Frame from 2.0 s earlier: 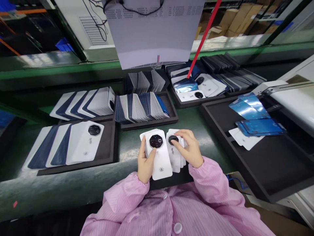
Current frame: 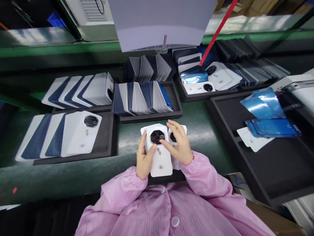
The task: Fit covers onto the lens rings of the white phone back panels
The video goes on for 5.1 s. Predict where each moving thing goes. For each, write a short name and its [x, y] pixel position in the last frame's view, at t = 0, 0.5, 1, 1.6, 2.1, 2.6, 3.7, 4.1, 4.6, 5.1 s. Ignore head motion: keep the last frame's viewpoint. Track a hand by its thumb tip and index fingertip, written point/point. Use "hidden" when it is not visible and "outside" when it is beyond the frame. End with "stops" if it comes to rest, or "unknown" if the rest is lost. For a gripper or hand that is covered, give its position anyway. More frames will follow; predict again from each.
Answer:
white phone back panel: [159, 151] [185, 140] [181, 148] [175, 142] [175, 142] [175, 142] [175, 142] [175, 142] hidden hidden
white phone back panel: hidden [159, 152] [159, 153] [159, 153] [157, 151] [157, 150] [157, 150] [182, 135] [176, 146] [172, 151]
right hand: [162, 141]/[164, 128] [193, 128]/[200, 118] [181, 135]/[184, 128] [163, 136]/[165, 134] [159, 148]/[159, 151] [159, 148]/[160, 150] [161, 141]/[164, 127] [189, 127]/[199, 116] [175, 136]/[179, 127] [162, 135]/[164, 135]

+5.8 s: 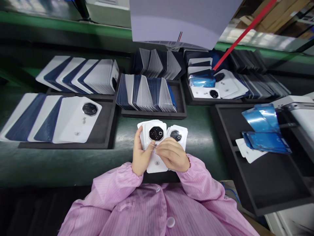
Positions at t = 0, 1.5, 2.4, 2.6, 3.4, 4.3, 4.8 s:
white phone back panel: [156, 148] [158, 149] [176, 148] [179, 149] stops
right hand: [159, 153]/[155, 155] [162, 139]/[169, 123] [174, 134]/[179, 127] [163, 134]/[166, 130] [163, 141]/[162, 143] [160, 145]/[159, 147] [165, 130]/[166, 123]

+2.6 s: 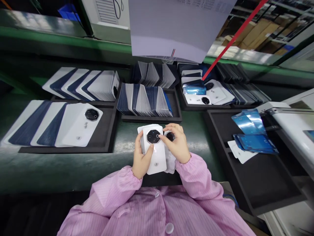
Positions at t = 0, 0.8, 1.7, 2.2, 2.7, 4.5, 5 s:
stack of white phone back panels: [154, 149] [155, 148] [154, 147] [153, 150] [147, 153] hidden [163, 183]
pair of white panels with red stickers: hidden hidden outside outside outside [184, 164] [173, 146]
left hand: [153, 144]/[143, 131] [153, 143]/[144, 130] [152, 141]/[143, 129] [150, 141]/[143, 129] [143, 143]/[137, 130] [155, 153]/[161, 155] [166, 152]/[166, 152]
right hand: [160, 135]/[163, 131] [160, 141]/[160, 143] [157, 146]/[157, 147] [162, 132]/[163, 125] [84, 101]/[91, 102] [194, 141]/[190, 138] [186, 116]/[181, 117]

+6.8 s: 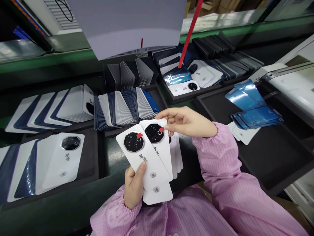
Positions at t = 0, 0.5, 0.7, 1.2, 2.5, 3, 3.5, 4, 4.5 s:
pair of white panels with red stickers: [148, 153] [148, 153] [148, 153] [148, 153] [151, 154] [153, 157] [154, 156] [155, 157] [156, 156]
left hand: [143, 163]/[144, 157] [143, 161]/[143, 156] [143, 163]/[145, 157] [145, 160]/[150, 161] [147, 160]/[153, 163] [152, 161]/[156, 163] [151, 161]/[155, 162] [152, 161]/[156, 163] [153, 160]/[157, 164]
right hand: [163, 129]/[155, 120] [165, 129]/[154, 121] [165, 130]/[155, 121] [162, 129]/[153, 120] [159, 130]/[151, 122] [158, 135]/[150, 126] [157, 135]/[150, 126] [158, 136]/[149, 127] [152, 140]/[147, 132]

